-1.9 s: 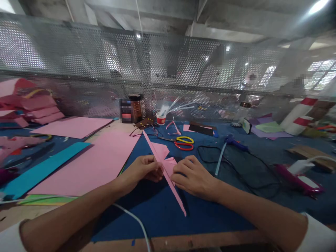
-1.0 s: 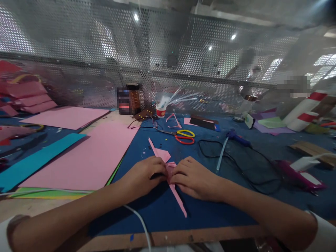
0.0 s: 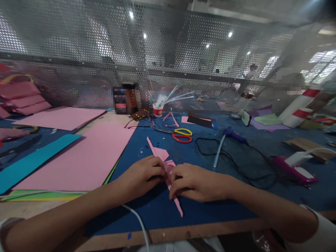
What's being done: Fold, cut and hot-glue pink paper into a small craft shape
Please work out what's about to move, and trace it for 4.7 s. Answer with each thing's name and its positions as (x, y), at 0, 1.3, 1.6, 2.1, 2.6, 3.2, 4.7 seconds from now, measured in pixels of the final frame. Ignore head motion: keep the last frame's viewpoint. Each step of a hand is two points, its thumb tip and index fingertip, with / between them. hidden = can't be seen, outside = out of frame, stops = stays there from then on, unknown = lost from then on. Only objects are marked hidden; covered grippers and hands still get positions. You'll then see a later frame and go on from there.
left hand: (163, 178)/(168, 181) (169, 188)/(166, 184) (169, 188)/(167, 184) (161, 181)/(165, 183) (162, 178)/(167, 181) (163, 178)/(167, 181) (166, 172)/(163, 161)
right hand: (178, 195)/(172, 201) (181, 186)/(172, 191) (178, 186)/(174, 182) (174, 185)/(172, 182) (172, 187)/(171, 183) (169, 181)/(169, 180) (169, 178)/(168, 176)

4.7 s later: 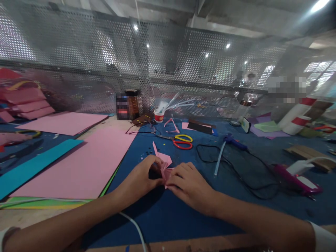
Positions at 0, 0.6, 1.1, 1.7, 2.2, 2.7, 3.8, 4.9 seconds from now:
red and yellow scissors: (178, 141) (178, 141) (178, 141) (178, 141) (178, 141) (178, 141) (178, 141) (184, 158)
left hand: (166, 180)/(164, 168) (160, 177)/(165, 179) (154, 182)/(163, 183) (154, 182)/(164, 182) (161, 184)/(166, 183) (165, 185)/(164, 182) (162, 183)/(165, 183) (160, 179)/(166, 181)
right hand: (169, 187)/(168, 185) (169, 188)/(168, 186) (170, 191)/(169, 189) (170, 193)/(170, 190) (181, 183)/(172, 182) (181, 190)/(175, 190) (182, 147)/(178, 144) (173, 155)/(175, 167)

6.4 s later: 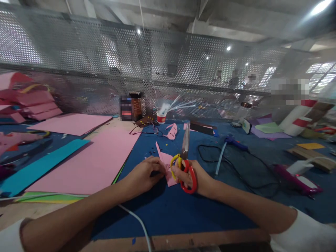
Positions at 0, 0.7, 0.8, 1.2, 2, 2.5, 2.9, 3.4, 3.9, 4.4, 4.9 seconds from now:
red and yellow scissors: (184, 162) (179, 170) (180, 169) (183, 163) (192, 154) (188, 152) stops
pink paper glasses with black dots: (172, 131) (172, 131) (172, 131) (172, 131) (172, 131) (172, 131) (172, 131) (170, 132) (178, 125) stops
right hand: (172, 167)/(176, 176) (166, 178)/(171, 185) (167, 177)/(171, 185) (171, 169)/(178, 177) (184, 159)/(192, 159) (188, 155)/(195, 153) (185, 139)/(184, 137) (173, 128)/(172, 127) (179, 119)/(179, 115) (162, 149)/(158, 150) (162, 154)/(159, 156)

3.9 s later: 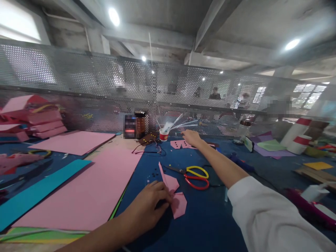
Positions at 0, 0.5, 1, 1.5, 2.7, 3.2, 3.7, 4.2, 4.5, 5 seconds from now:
pink folded paper craft: (174, 194) (174, 193) (175, 194) (167, 189) (174, 191) (174, 192) (174, 204) (174, 209) (174, 210) (177, 216)
left hand: (167, 203)/(174, 207) (168, 203)/(174, 208) (168, 203)/(174, 206) (164, 189)/(167, 183) (163, 175)/(161, 172) (163, 176)/(162, 172) (165, 184)/(165, 182) (161, 187)/(167, 188) (163, 188)/(167, 190) (170, 203)/(176, 203)
right hand: (182, 138)/(182, 134) (167, 172)/(162, 173) (166, 178)/(163, 179) (164, 167)/(163, 169) (191, 196)/(189, 192) (190, 196)/(189, 194) (189, 201)/(179, 196) (187, 205)/(178, 201) (187, 206)/(178, 203) (187, 207)/(178, 205)

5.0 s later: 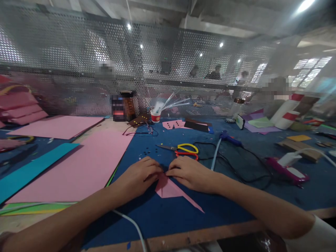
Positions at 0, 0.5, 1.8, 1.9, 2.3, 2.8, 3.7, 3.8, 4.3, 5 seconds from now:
left hand: (159, 175)/(164, 175) (160, 173)/(166, 175) (156, 172)/(164, 170) (157, 172)/(164, 171) (162, 188)/(164, 174) (162, 194)/(165, 173) (162, 182)/(163, 176) (162, 182)/(163, 176) (162, 183)/(162, 175) (160, 178)/(159, 173)
right hand: (174, 177)/(167, 176) (175, 179)/(168, 177) (178, 184)/(174, 186) (178, 185)/(173, 186) (185, 201)/(172, 186) (184, 195)/(176, 191) (183, 198)/(174, 192) (183, 200)/(173, 195) (184, 200)/(179, 200) (184, 201)/(174, 189)

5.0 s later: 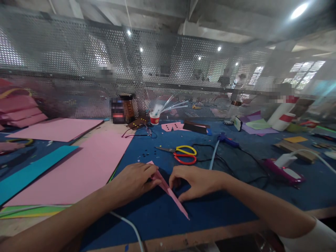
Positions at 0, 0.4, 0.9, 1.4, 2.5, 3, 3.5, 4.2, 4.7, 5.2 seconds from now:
pink folded paper craft: (164, 185) (164, 185) (162, 184) (160, 188) (158, 185) (161, 184) (161, 173) (163, 164) (162, 187) (157, 190)
left hand: (158, 180)/(157, 175) (158, 176)/(157, 174) (155, 171)/(158, 173) (151, 176)/(158, 176) (151, 165)/(156, 164) (151, 167)/(151, 168) (151, 163)/(152, 162) (157, 165)/(154, 170) (162, 175)/(161, 179) (164, 173)/(160, 177)
right hand: (181, 202)/(172, 190) (173, 195)/(167, 185) (171, 188)/(167, 185) (169, 194)/(166, 190) (170, 181)/(167, 181) (170, 180)/(167, 181) (176, 171)/(175, 173) (181, 151)/(181, 149) (170, 164)/(171, 165) (167, 164)/(167, 165)

